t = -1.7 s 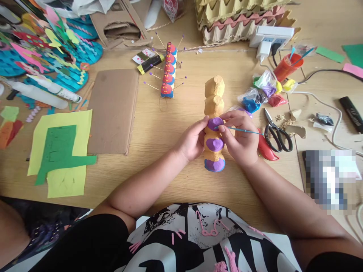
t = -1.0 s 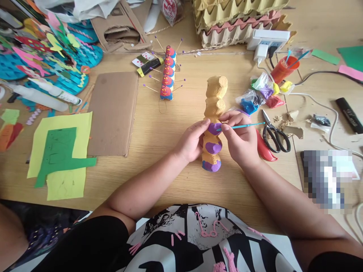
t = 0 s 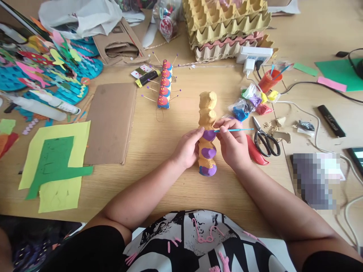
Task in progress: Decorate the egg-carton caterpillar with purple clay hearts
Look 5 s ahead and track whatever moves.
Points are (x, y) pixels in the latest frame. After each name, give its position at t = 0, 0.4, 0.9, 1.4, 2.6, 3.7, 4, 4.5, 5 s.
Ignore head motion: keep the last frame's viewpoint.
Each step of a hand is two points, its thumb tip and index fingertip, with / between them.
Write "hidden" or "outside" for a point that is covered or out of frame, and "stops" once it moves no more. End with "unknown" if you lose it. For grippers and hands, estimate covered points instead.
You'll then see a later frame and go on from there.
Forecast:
yellow egg-carton caterpillar with purple hearts: (208, 134) (207, 136) (206, 141) (203, 143) (205, 145) stops
thin blue sculpting tool: (234, 130) (231, 129) (226, 131) (246, 122) (227, 142) (222, 144) (230, 144) (232, 139) (229, 142)
small plastic bag of purple clay: (227, 119) (227, 119) (227, 119) (230, 123) (219, 133) (215, 132) (220, 133) (219, 134) (217, 136)
left hand: (206, 124)/(208, 133) (203, 128)/(198, 132) (200, 125)/(205, 128) (209, 133)/(207, 131) (205, 129)/(206, 124) (207, 131)/(206, 133) (206, 129)/(209, 129) (213, 136)/(212, 131) (208, 132)/(207, 133)
right hand: (220, 127)/(223, 132) (217, 124)/(220, 130) (211, 128)/(214, 132) (235, 114)/(229, 118) (207, 139)/(218, 138) (212, 136)/(215, 141) (213, 138)/(224, 139) (216, 139)/(225, 137) (211, 140)/(223, 138)

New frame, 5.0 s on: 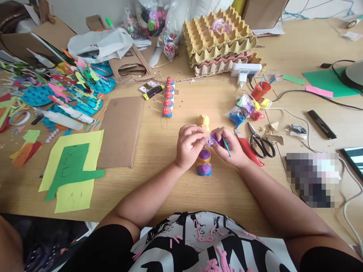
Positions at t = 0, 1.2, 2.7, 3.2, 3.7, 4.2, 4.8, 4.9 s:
thin blue sculpting tool: (226, 145) (221, 144) (230, 144) (232, 145) (233, 142) (229, 139) stops
small plastic bag of purple clay: (214, 139) (213, 134) (216, 138) (216, 138) (218, 138) (221, 134) hidden hidden
left hand: (207, 136)/(206, 137) (208, 136)/(205, 130) (209, 136)/(207, 137) (208, 135)/(206, 138) (197, 131)/(201, 127) (198, 130)/(194, 119) (203, 139)/(209, 125) (200, 134)/(200, 122)
right hand: (210, 143)/(220, 142) (204, 142)/(218, 141) (213, 133)/(211, 137) (215, 133)/(215, 136) (218, 128)/(217, 133) (218, 128)/(218, 129) (207, 134)/(212, 142) (208, 133)/(213, 141)

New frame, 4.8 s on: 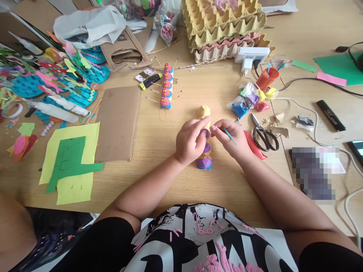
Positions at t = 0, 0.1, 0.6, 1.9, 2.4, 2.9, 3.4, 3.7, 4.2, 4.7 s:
yellow egg-carton caterpillar with purple hearts: (206, 138) (206, 138) (203, 134) (203, 129) (205, 131) (205, 132) (204, 130) (204, 132) stops
thin blue sculpting tool: (229, 135) (230, 134) (228, 132) (232, 134) (224, 138) (221, 140) (239, 130) (225, 142) (223, 146) (230, 141)
left hand: (204, 131)/(210, 117) (200, 126)/(200, 113) (197, 124)/(195, 119) (199, 120)/(198, 118) (208, 123)/(205, 125) (211, 127)/(208, 127) (197, 118)/(197, 125) (196, 119)/(198, 126) (201, 121)/(200, 129) (198, 123)/(198, 126)
right hand: (207, 126)/(213, 134) (209, 125)/(214, 134) (211, 124)/(214, 132) (211, 127)/(217, 130) (209, 130)/(211, 132) (208, 130)/(208, 133) (218, 119)/(219, 125) (210, 130)/(212, 135) (212, 134)/(211, 136) (215, 131)/(216, 135)

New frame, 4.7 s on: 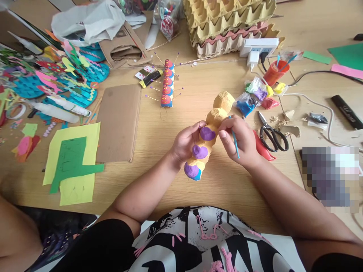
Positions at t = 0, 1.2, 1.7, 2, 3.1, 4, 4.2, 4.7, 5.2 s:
thin blue sculpting tool: (235, 142) (227, 130) (226, 133) (226, 134) (231, 145) (219, 146) (219, 147) (225, 143) (220, 147)
left hand: (201, 123)/(200, 126) (195, 119)/(194, 126) (195, 118)/(195, 127) (197, 118)/(196, 128) (194, 119)/(194, 126) (195, 121)/(196, 122) stops
right hand: (219, 132)/(220, 135) (216, 127)/(221, 134) (213, 128)/(219, 135) (213, 129)/(219, 135) (213, 138)/(211, 136) (209, 139)/(206, 136) (209, 139)/(206, 136) (212, 136)/(209, 134) (210, 138)/(206, 137)

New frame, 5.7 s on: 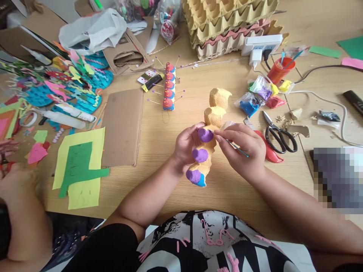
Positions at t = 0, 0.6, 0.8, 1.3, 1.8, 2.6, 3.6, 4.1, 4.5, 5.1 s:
thin blue sculpting tool: (231, 144) (229, 149) (229, 148) (230, 148) (233, 149) (225, 152) (254, 131) (230, 136) (231, 135) (235, 137)
right hand: (217, 136)/(212, 135) (215, 140)/(210, 139) (215, 140)/(209, 139) (215, 140)/(209, 139) (217, 140)/(212, 138) (213, 143)/(208, 140) (235, 116)/(227, 122) (216, 129)/(213, 135) (214, 132)/(214, 137) (216, 133)/(213, 136)

